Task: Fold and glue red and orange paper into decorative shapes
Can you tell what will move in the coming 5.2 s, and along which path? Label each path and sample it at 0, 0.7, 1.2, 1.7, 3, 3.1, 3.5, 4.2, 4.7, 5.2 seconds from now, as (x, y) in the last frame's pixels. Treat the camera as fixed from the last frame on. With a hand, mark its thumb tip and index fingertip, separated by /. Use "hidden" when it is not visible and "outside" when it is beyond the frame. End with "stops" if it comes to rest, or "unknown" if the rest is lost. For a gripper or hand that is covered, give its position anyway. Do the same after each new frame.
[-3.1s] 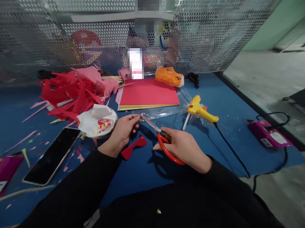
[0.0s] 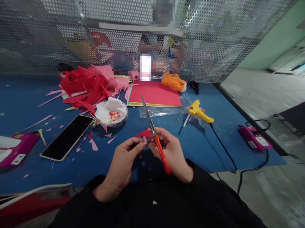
scissors with red and yellow handles: (154, 133) (159, 131) (169, 132) (165, 132) stops
red paper bow cutout: (142, 134) (142, 134) (142, 134) (142, 134) (139, 129) stops
yellow hot glue gun: (198, 111) (198, 111) (198, 111) (198, 111) (174, 136) (173, 140) (169, 144) (168, 143) stops
left hand: (149, 142)/(146, 143) (136, 136)/(134, 140) (95, 132)/(96, 136) (104, 127)/(100, 132) (143, 127)/(142, 126) (142, 127)/(141, 127) (143, 128)/(142, 131) stops
right hand: (146, 145)/(148, 132) (150, 142)/(153, 131) (171, 139)/(171, 131) (188, 124)/(187, 119) (165, 141)/(165, 141) (163, 143)/(164, 142) (161, 146)/(162, 143) (159, 144)/(164, 145) stops

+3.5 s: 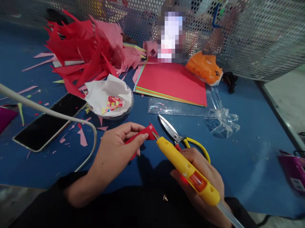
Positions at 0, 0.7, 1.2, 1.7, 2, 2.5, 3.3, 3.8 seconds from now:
right hand: (173, 166)/(175, 164) (171, 164)/(177, 166) (171, 165)/(179, 168) (171, 165)/(180, 169) stops

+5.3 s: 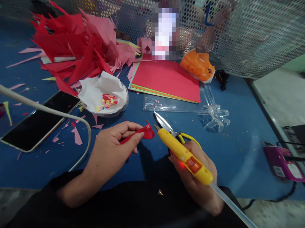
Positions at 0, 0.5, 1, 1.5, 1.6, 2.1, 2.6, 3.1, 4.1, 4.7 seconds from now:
red paper bow cutout: (142, 132) (139, 132) (142, 132) (143, 134) (142, 134) (142, 134) (142, 135) (142, 135) (147, 137) (153, 137)
yellow hot glue gun: (184, 156) (195, 134) (216, 111) (222, 113) stops
tiny pink paper piece: hidden hidden hidden hidden hidden hidden hidden (157, 103) (160, 140) (162, 141)
left hand: (145, 133)/(144, 132) (145, 130)/(140, 130) (145, 132)/(140, 131) (146, 133)/(144, 131) (145, 132)/(143, 132) (144, 133)/(145, 132) (145, 134)/(146, 133) (144, 134)/(146, 133) (152, 140)/(148, 128) (156, 145)/(153, 146)
right hand: (171, 154)/(177, 158) (199, 147)/(197, 138) (221, 118)/(219, 112) (203, 108)/(196, 106) (176, 100)/(171, 104) (158, 105)/(157, 107) (158, 105)/(159, 109) (160, 104)/(158, 106) (161, 141)/(160, 144) (164, 141)/(162, 143)

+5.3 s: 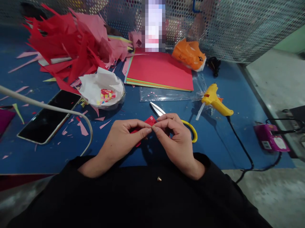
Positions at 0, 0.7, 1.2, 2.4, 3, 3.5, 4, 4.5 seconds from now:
right hand: (155, 127)/(153, 129) (155, 128)/(151, 128) (160, 126)/(157, 127) (157, 128)/(159, 121) (156, 128)/(154, 127) (155, 130)/(155, 131) stops

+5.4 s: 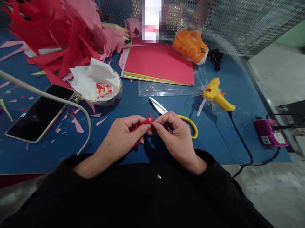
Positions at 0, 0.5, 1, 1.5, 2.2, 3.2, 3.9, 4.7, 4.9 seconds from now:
red paper bow cutout: (145, 124) (145, 124) (147, 125) (145, 123) (147, 124) (148, 127) (149, 127) (148, 128) (150, 130)
left hand: (153, 124)/(151, 131) (154, 124)/(151, 132) (153, 122)/(152, 131) (150, 120)/(151, 128) (149, 119)/(151, 129) (151, 122)/(147, 138) (150, 123)/(148, 138) (153, 130)/(153, 131) (154, 126)/(152, 132)
right hand: (156, 123)/(156, 128) (155, 125)/(156, 129) (157, 123)/(156, 128) (157, 143)/(151, 127) (168, 138)/(158, 123) (152, 124)/(153, 124) (157, 123)/(154, 128) (155, 124)/(152, 127) (155, 125)/(152, 128)

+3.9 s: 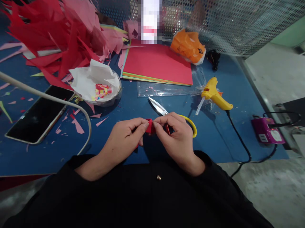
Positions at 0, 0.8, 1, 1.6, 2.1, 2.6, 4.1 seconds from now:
left hand: (150, 122)/(148, 137) (152, 129)/(153, 131) (154, 125)/(152, 131) (150, 126)/(149, 132) stops
right hand: (157, 122)/(154, 128) (154, 123)/(152, 127) (155, 124)/(152, 128) (208, 98)/(217, 83) (214, 100)/(215, 96) (214, 100)/(220, 95) unknown

